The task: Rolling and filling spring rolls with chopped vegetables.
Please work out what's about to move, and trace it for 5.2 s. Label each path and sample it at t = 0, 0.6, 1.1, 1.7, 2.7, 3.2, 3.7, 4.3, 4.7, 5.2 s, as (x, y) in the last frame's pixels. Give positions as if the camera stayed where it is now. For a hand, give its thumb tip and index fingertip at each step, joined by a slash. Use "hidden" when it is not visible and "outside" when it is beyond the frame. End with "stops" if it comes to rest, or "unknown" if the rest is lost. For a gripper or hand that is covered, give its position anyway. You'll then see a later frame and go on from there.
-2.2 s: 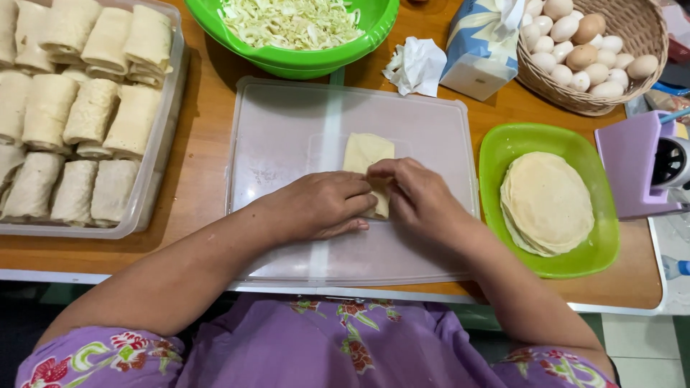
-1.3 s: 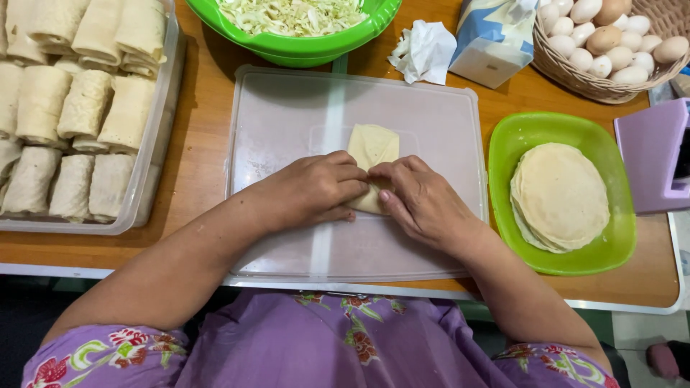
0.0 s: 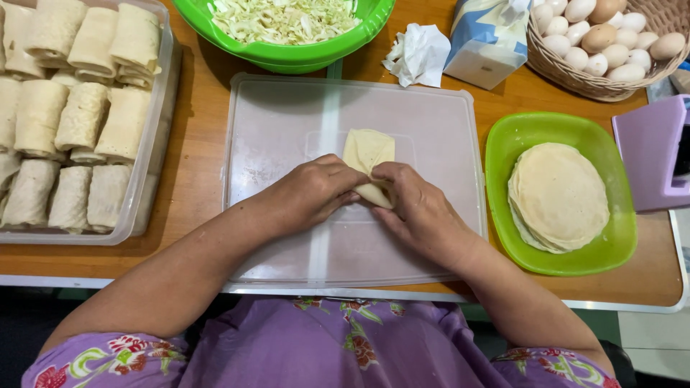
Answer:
pale filled spring roll: (369, 170) (368, 170) (371, 168) (369, 168) (372, 163) (377, 164) (375, 161) stops
left hand: (359, 201)/(369, 181) (346, 206)/(352, 164) (350, 186)/(358, 159) (350, 162)/(360, 144) (353, 153)/(359, 137) (352, 176)/(367, 164) (344, 157)/(363, 139) (363, 180)/(369, 155) (363, 184)/(369, 164) (363, 161)/(366, 149)
right hand: (376, 209)/(379, 171) (381, 209)/(384, 182) (385, 196)/(388, 174) (389, 181)/(399, 155) (393, 167)/(400, 156) (394, 169)/(398, 164) (389, 192)/(388, 176) (388, 192)/(378, 172) (379, 188)/(381, 172) (384, 164)/(387, 145)

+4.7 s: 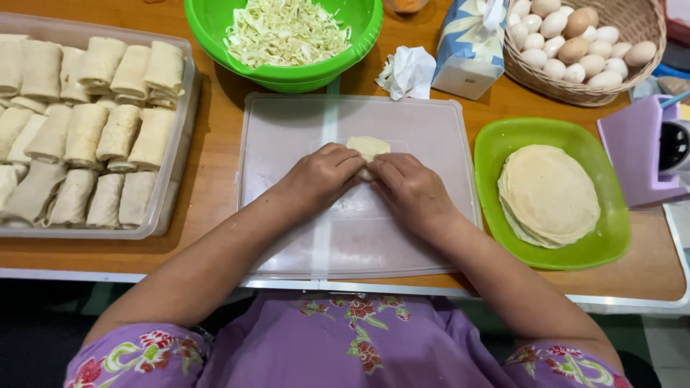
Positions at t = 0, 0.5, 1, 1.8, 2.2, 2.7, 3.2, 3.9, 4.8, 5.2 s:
pale filled spring roll: (368, 154) (369, 156) (368, 149) (368, 150) (361, 155) (365, 147) (362, 154) outside hidden hidden
left hand: (360, 181)/(363, 161) (357, 159)/(360, 148) (354, 133)/(356, 132) (359, 142)/(358, 121) (356, 171)/(357, 155) (361, 155)/(360, 142) (358, 154)/(364, 142) outside unknown
right hand: (373, 182)/(373, 166) (377, 161)/(379, 144) (379, 140)/(377, 134) (382, 148)/(381, 131) (367, 156)/(360, 127) (367, 155)/(363, 131) (386, 138)/(377, 129) (385, 145)/(384, 119) (376, 158)/(371, 134) (382, 161)/(378, 140)

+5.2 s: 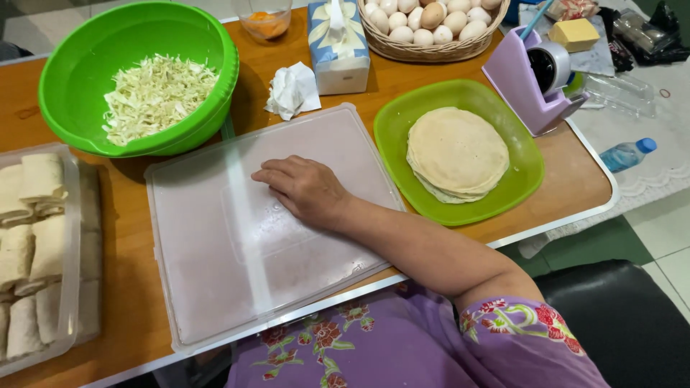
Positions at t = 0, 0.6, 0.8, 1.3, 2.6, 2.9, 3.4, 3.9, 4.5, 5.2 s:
right hand: (273, 192)/(257, 176) (406, 100)/(403, 87) (451, 97)/(448, 94) (445, 107)/(445, 104) (446, 102)/(443, 94) (443, 102)/(442, 94) (457, 101)/(453, 91) (455, 97)/(449, 87) (450, 112)/(450, 106) (451, 109)/(447, 98)

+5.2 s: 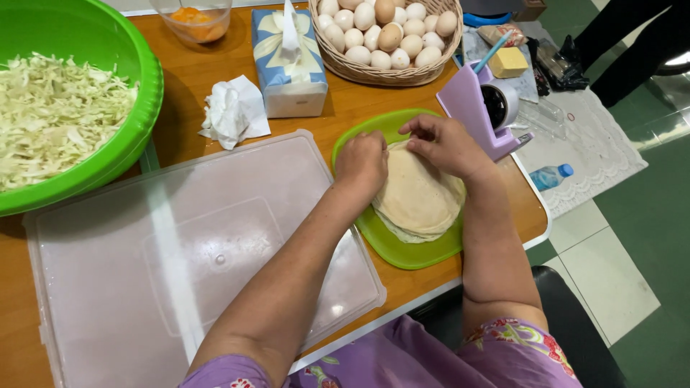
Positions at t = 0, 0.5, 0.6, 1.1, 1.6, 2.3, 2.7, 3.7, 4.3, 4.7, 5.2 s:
left hand: (385, 152)/(382, 150) (383, 150)/(382, 147) (383, 150)/(382, 143) (388, 153)/(392, 124) (393, 165)/(392, 154) (386, 172)/(386, 152) (369, 164)/(381, 154) (368, 169)/(375, 162) (369, 169)/(374, 161) (371, 169)/(377, 164) (375, 184)/(380, 167)
right hand: (409, 146)/(405, 133) (407, 150)/(401, 132) (406, 150)/(399, 133) (402, 153)/(396, 141) (410, 150)/(401, 135) (404, 163)/(400, 160) (397, 165)/(390, 151) (392, 170)/(389, 165) (388, 180)/(387, 169) (394, 169)/(388, 162) (394, 169)/(391, 165)

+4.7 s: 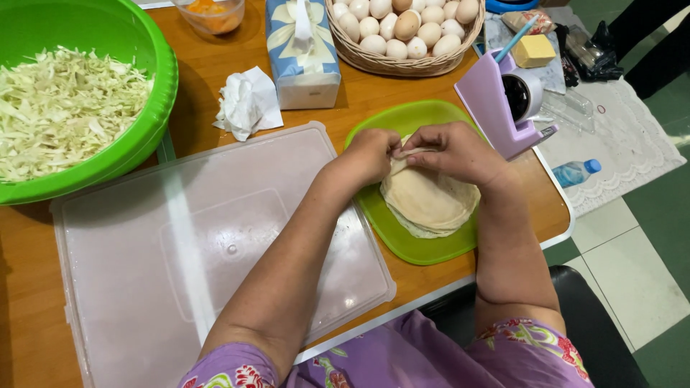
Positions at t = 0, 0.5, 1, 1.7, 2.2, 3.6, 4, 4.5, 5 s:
thin round spring roll wrapper: (430, 192) (429, 191) (430, 191) (430, 192) (429, 190) (429, 192) (430, 190) (433, 191) (458, 184)
left hand: (389, 159)/(395, 154) (392, 174)/(398, 157) (390, 170)/(397, 153) (393, 174)/(397, 153) (393, 171)/(401, 156) (400, 163)/(397, 155) (397, 159)/(398, 148) (410, 179)/(402, 168) (453, 178)/(453, 168)
right hand: (412, 159)/(406, 152) (413, 160)/(409, 156) (409, 167)/(404, 147) (408, 169)/(410, 155) (410, 165)/(411, 166) (404, 165)/(409, 166) (413, 157)/(412, 159) (420, 155)/(415, 157) (472, 149)/(464, 152)

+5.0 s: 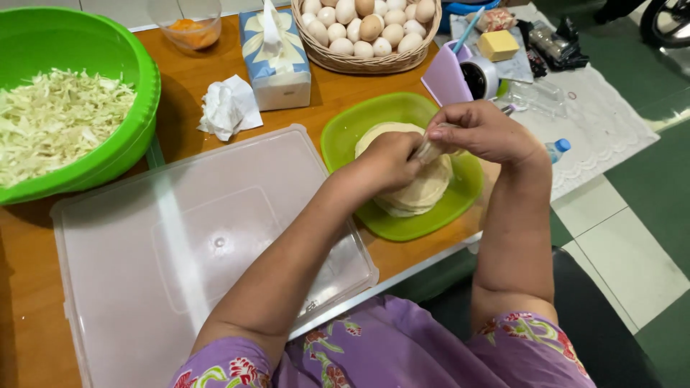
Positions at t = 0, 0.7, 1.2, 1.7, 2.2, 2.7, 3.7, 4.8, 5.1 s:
thin round spring roll wrapper: (428, 167) (368, 201) (166, 215) (198, 264) (202, 244) (203, 249) (195, 247) (185, 247) (181, 244)
translucent rectangular plastic lid: (212, 248) (212, 248) (212, 248) (205, 254) (181, 247) stops
left hand: (423, 162)/(423, 153) (346, 192)/(350, 174) (158, 281)/(160, 266) (164, 297)/(143, 249) (164, 222)/(155, 211) (187, 209)/(180, 206) (166, 221)/(152, 223) (156, 223)/(145, 198) (178, 243)/(175, 222)
right hand: (436, 132)/(429, 136) (408, 165)/(398, 154) (246, 227)/(214, 228) (261, 219)/(240, 189) (227, 206)/(228, 191) (224, 225)/(229, 215) (216, 227)/(215, 220) (198, 303)/(185, 288) (199, 287)/(194, 281)

